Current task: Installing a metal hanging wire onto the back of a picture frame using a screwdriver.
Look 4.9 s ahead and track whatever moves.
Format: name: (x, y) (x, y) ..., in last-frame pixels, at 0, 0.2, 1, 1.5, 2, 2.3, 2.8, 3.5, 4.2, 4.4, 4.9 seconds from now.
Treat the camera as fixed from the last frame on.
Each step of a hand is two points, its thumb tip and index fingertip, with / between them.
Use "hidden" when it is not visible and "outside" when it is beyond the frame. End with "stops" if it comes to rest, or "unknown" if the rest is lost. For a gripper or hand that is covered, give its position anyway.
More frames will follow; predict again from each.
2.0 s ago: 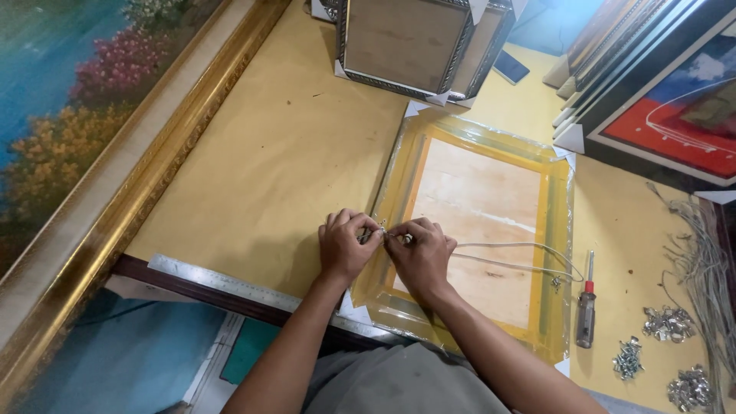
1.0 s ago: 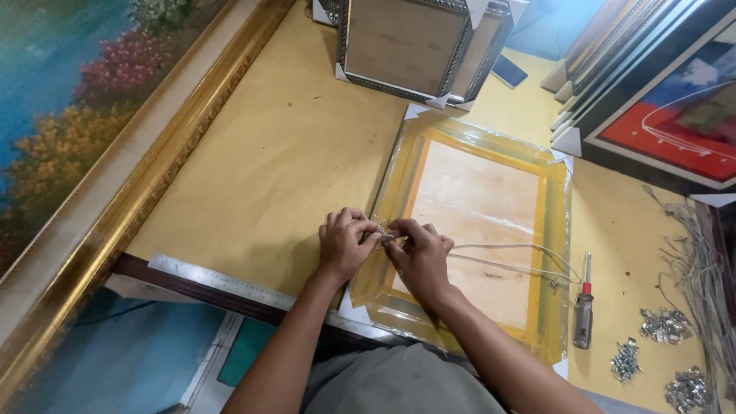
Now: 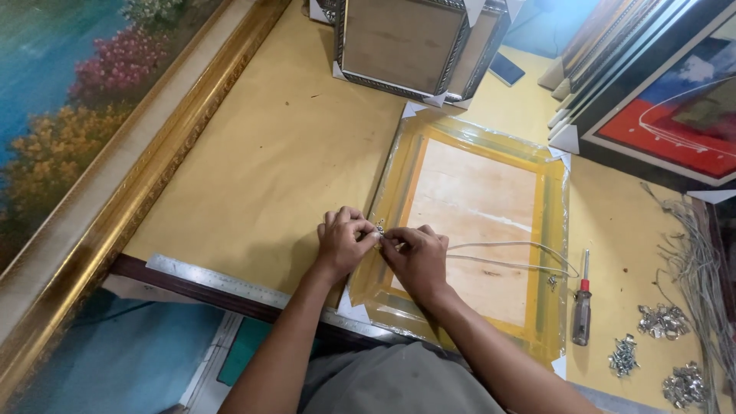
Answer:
gray hanging cord loop: (486, 252) (486, 254) (485, 252) (486, 253) (485, 252) (485, 254) (485, 253) (487, 253) (475, 257) (472, 257) (469, 257)
left hand: (376, 235)/(373, 237) (376, 236)/(374, 236) (374, 234)/(372, 232) (377, 233)/(372, 232) (376, 235)/(374, 232) (377, 232)/(374, 231) (376, 234)/(376, 230) (380, 228)/(380, 231) (365, 229)/(362, 226) (361, 245)/(357, 238) (361, 237)/(363, 230)
right hand: (383, 240)/(387, 241) (384, 243)/(389, 244) (383, 237)/(390, 243) (389, 236)/(388, 237) (386, 237)/(387, 239) (387, 236)/(387, 236) (385, 236)/(388, 237) (386, 239)/(399, 235) (397, 234)/(395, 229) (395, 238)/(389, 231) (377, 236)/(377, 232)

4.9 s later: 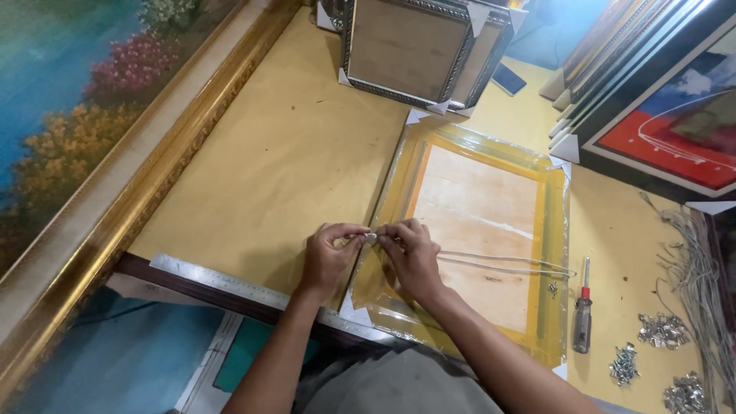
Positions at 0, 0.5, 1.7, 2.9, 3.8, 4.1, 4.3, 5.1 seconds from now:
gray hanging cord loop: (471, 261) (482, 262) (439, 252) (440, 225) (680, 312) (557, 249) (529, 275) (561, 269)
left hand: (365, 240)/(367, 232) (392, 228)/(391, 225) (404, 229)/(405, 227) (392, 248)/(387, 222) (414, 246)/(397, 222) (398, 242)/(398, 239) (394, 238)/(396, 240) (408, 250)/(398, 216)
right hand: (380, 239)/(380, 235) (401, 238)/(393, 226) (437, 234)/(422, 212) (528, 204)/(513, 205) outside outside outside/(718, 237) (704, 229)/(668, 223)

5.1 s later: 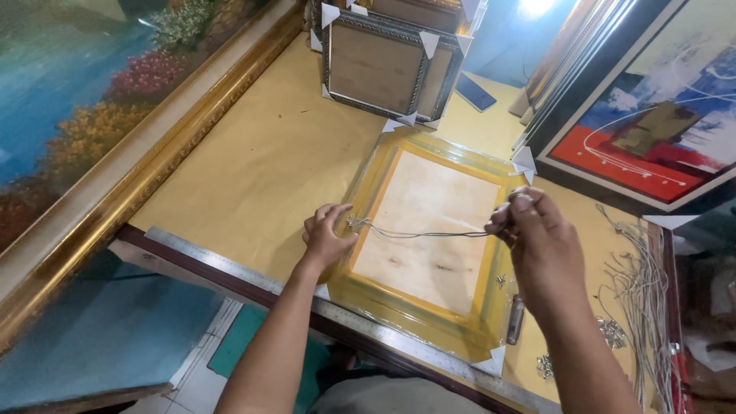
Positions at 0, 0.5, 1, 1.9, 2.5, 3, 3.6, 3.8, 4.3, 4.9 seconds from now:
gray hanging cord loop: (423, 235) (457, 263) (457, 246) (457, 248) (455, 251) (456, 251) (457, 257) (457, 254) (455, 257) (453, 259)
left hand: (355, 236)/(350, 208) (364, 233)/(356, 209) (346, 229)/(355, 225) (347, 223)/(347, 223) (349, 231)/(349, 226) (348, 231)/(345, 232) (348, 232)/(351, 228) (348, 231)/(349, 229) (359, 236)/(347, 222) (352, 224)/(353, 226)
right hand: (522, 203)/(505, 200) (595, 257)/(583, 244) (610, 231)/(599, 232) (614, 248)/(601, 250) (609, 248)/(593, 248) (607, 247)/(593, 247) (610, 249)/(595, 250) (610, 251)/(592, 252) (599, 251)/(584, 252) (607, 256)/(591, 253)

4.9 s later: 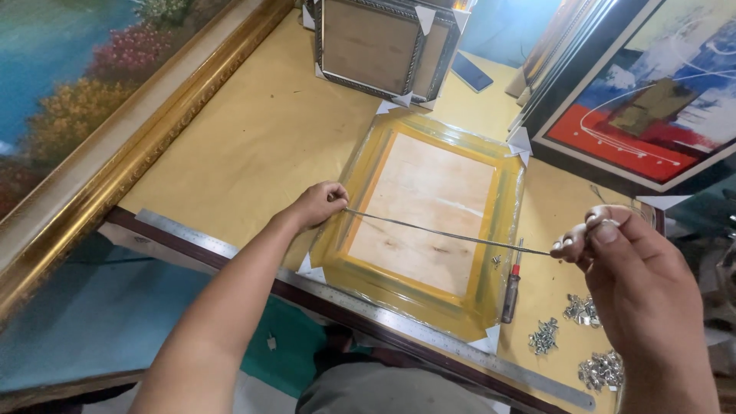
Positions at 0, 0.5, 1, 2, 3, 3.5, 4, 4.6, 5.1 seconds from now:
gray hanging cord loop: (446, 235) (448, 235) (448, 238) (439, 241) (464, 280) (454, 263) (444, 259) (439, 258) (437, 256)
left hand: (345, 202)/(346, 205) (340, 203)/(345, 210) (344, 204)/(346, 210) (405, 214)/(414, 201) (501, 270)/(496, 274) (500, 252)/(503, 251) (498, 254)/(498, 248) (495, 254)/(499, 251) (503, 249)/(510, 247)
right hand: (600, 225)/(584, 223) (598, 227)/(582, 227) (597, 229)/(582, 226) (550, 247)/(543, 237) (525, 270)/(522, 271) (497, 267)/(502, 263) (494, 266)/(500, 262) (504, 269)/(509, 268) (497, 265)/(510, 264)

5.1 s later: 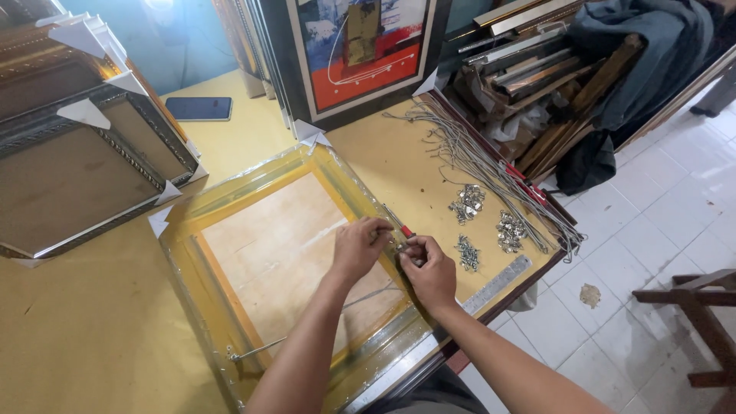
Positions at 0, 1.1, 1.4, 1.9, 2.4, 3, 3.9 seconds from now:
gray hanging cord loop: (357, 301) (354, 303) (353, 303) (352, 303) (361, 288) stops
left hand: (390, 236)/(392, 229) (393, 255)/(391, 249) (392, 252)/(392, 245) (389, 247)/(389, 248) (389, 242)/(387, 238) stops

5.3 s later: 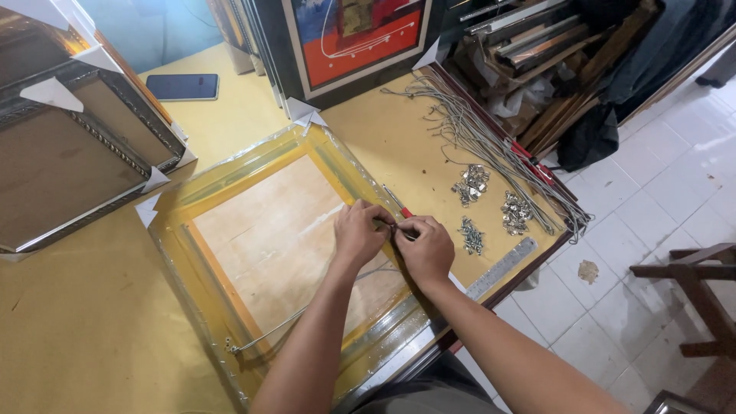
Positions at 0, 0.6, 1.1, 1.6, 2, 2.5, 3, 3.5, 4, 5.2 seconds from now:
right hand: (398, 233)/(398, 230) (397, 234)/(399, 230) (399, 236)/(396, 231) (402, 244)/(395, 235) (404, 246)/(395, 234) (405, 245)/(395, 232) (409, 245)/(401, 228) (407, 246)/(396, 232) (407, 219)/(403, 213) (403, 222)/(395, 214)

